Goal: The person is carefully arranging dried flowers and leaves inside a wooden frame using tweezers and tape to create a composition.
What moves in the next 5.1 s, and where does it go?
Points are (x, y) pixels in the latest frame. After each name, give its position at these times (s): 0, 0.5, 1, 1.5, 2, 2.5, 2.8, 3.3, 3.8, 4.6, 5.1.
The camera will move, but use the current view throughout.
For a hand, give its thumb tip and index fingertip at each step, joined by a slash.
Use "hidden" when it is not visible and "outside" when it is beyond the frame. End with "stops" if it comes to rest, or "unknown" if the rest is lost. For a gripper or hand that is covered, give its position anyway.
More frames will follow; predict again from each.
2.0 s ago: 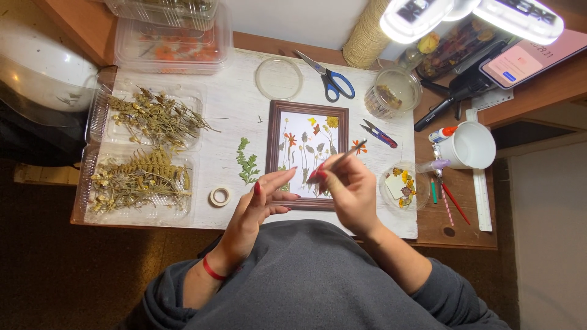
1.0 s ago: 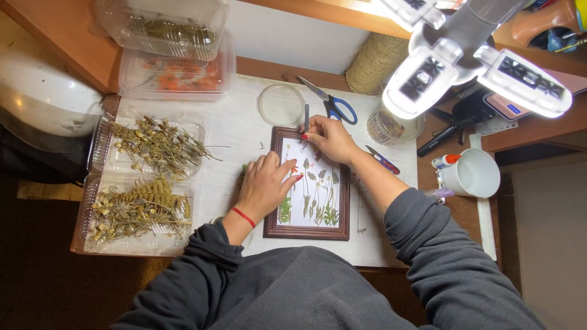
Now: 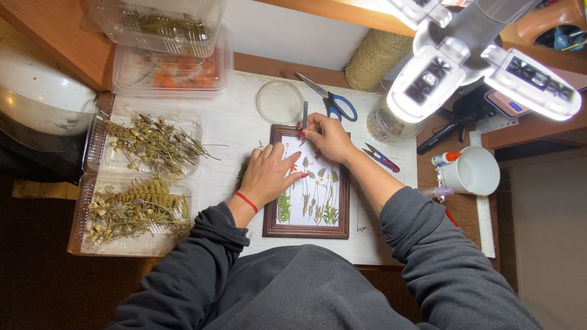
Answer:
metal tweezers: (305, 120) (304, 121) (304, 121) (304, 122) (307, 123) (311, 126) (318, 126) (386, 174) (376, 171) (358, 154) (311, 144)
orange pressed flower with stem: (361, 173) (361, 173) (361, 173) (361, 173) (361, 173) (361, 173) (361, 173) (361, 173) (361, 173) (336, 154) (297, 148)
left hand: (302, 175)/(298, 154) (304, 175)/(298, 153) (306, 178)/(297, 153) (306, 180)/(297, 152) (305, 180)/(297, 152) (307, 180)/(299, 154) (302, 177)/(295, 154) (282, 225)/(281, 201) (284, 228)/(284, 206) (284, 227)/(287, 213) (271, 221)/(272, 209)
right hand: (304, 133)/(303, 128) (303, 134)/(304, 129) (303, 134)/(304, 129) (302, 135)/(302, 129) (303, 134)/(305, 131) (307, 137)/(309, 134) (314, 139)/(315, 136) (378, 179)/(381, 179) (369, 178)/(374, 181) (349, 163)/(353, 165) (306, 152)/(310, 157)

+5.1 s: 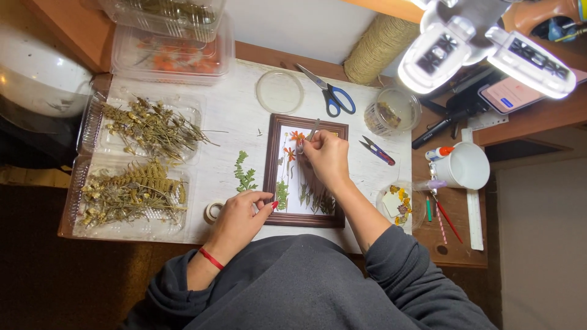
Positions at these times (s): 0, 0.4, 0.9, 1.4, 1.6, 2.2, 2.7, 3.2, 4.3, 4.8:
metal tweezers: (312, 133) (311, 133) (312, 132) (311, 133) (313, 133) (352, 158) (355, 155) (308, 140) (301, 142) (296, 147)
left hand: (270, 207)/(270, 196) (270, 208)/(269, 198) (270, 209)/(270, 198) (270, 209)/(269, 199) (270, 209)/(269, 198) (284, 213)/(284, 205) (288, 223)/(299, 210) (257, 225)/(258, 213) (219, 233)/(224, 221) (218, 232)/(224, 219)
right hand: (306, 141)/(310, 146) (306, 142)/(310, 146) (304, 142)/(308, 146) (304, 143)/(308, 146) (305, 142)/(309, 146) (342, 163)/(342, 165) (350, 159)/(344, 159) (303, 160)/(299, 140) (305, 154)/(301, 147) (299, 154)/(297, 144)

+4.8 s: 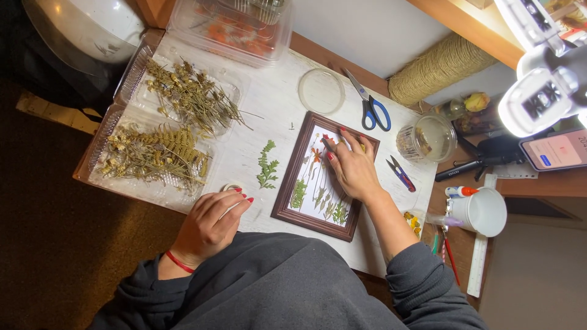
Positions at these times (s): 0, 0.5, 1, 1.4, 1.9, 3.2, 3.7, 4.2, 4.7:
metal tweezers: (329, 147) (330, 146) (386, 169) (392, 188) (370, 186) (358, 257) (357, 271) (324, 285) (333, 270)
small roll of white tape: (230, 190) (230, 190) (230, 190) hidden hidden (271, 258) (264, 268) (290, 267) (300, 262)
left hand: (237, 212)/(248, 200) (241, 211)/(251, 200) (253, 208)/(262, 198) (264, 194)/(271, 181) (254, 188)/(261, 178) (287, 274)/(296, 261) (277, 290)/(290, 271) (299, 307)/(306, 251) (314, 295)/(326, 244)
right hand: (331, 155)/(330, 145) (332, 154)/(332, 146) (387, 168)/(379, 171) (383, 190)/(381, 186) (359, 194)/(356, 192) (351, 264)/(347, 253) (346, 278)/(340, 271) (311, 302)/(315, 277) (322, 286)/(324, 265)

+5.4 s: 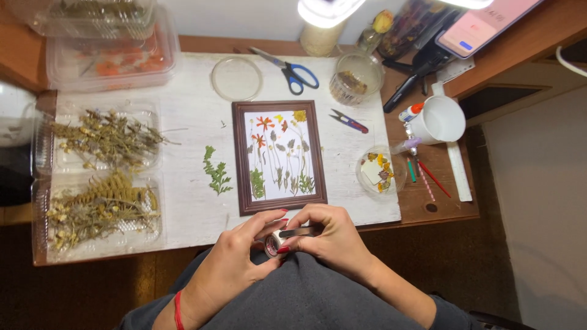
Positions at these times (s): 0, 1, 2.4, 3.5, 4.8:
metal tweezers: (299, 232) (294, 224) hidden (328, 176) (304, 187)
small roll of white tape: (274, 243) (272, 236) (266, 229) (260, 222) (264, 226)
red and blue thread snips: (349, 122) (349, 122) (342, 117) (325, 173) (292, 201)
left hand: (282, 260)/(281, 212) (281, 249)/(282, 222) (273, 241)/(271, 216) (267, 238)/(265, 209) (269, 244)/(270, 212)
right hand: (289, 241)/(287, 230) (289, 227)/(291, 218) (342, 122)/(344, 112) (322, 158)/(316, 167) (296, 212)/(296, 202)

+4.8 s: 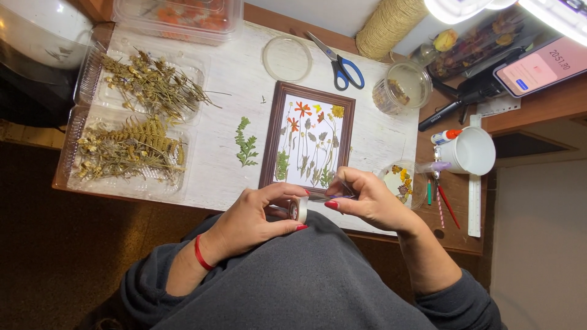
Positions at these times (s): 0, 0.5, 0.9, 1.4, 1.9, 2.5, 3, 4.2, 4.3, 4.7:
metal tweezers: (343, 184) (340, 188) (332, 189) (334, 190) hidden hidden (389, 125) (345, 179) stops
small roll of white tape: (298, 209) (298, 209) (298, 212) (299, 213) (237, 178) hidden hidden (231, 179) stops
red and blue thread snips: (326, 194) (328, 198) (324, 198) (328, 198) (376, 136) (370, 124) (374, 133) stops
left hand: (299, 227)/(307, 198) (300, 226)/(308, 197) (300, 226)/(309, 201) (301, 227)/(309, 201) (246, 187)/(244, 152) (236, 186)/(238, 154) (255, 175)/(261, 158) (301, 213)/(304, 171) stops
right hand: (330, 205)/(330, 196) (323, 206)/(331, 202) (316, 206)/(324, 202) (316, 204)/(323, 202) (364, 146)/(380, 140) (363, 129)/(381, 121) (377, 128)/(383, 133) (317, 180)/(304, 179) stops

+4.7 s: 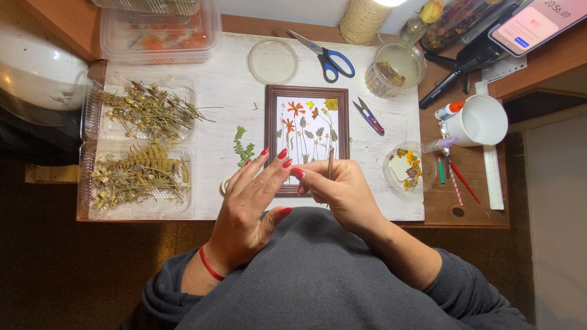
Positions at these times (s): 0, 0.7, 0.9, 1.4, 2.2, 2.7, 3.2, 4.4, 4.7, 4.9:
metal tweezers: (330, 169) (329, 168) (333, 168) (376, 144) (369, 121) (313, 120) (305, 123) (382, 158) (372, 163) (374, 162)
left hand: (289, 208)/(287, 168) (280, 202)/(291, 165) (282, 201)/(293, 167) (276, 187)/(275, 158) (293, 192)/(296, 158) (291, 191)/(292, 157) (273, 178)/(261, 144) (270, 172)/(266, 143) (272, 173)/(280, 151) (264, 173)/(283, 157)
right hand: (302, 173)/(292, 175) (301, 171)/(293, 175) (309, 171)/(303, 172) (374, 150)/(378, 147) (364, 108)/(354, 123) (308, 132)/(308, 124) (298, 135)/(300, 130) (370, 166)/(371, 158) (364, 173)/(365, 164) (366, 170)/(370, 163)

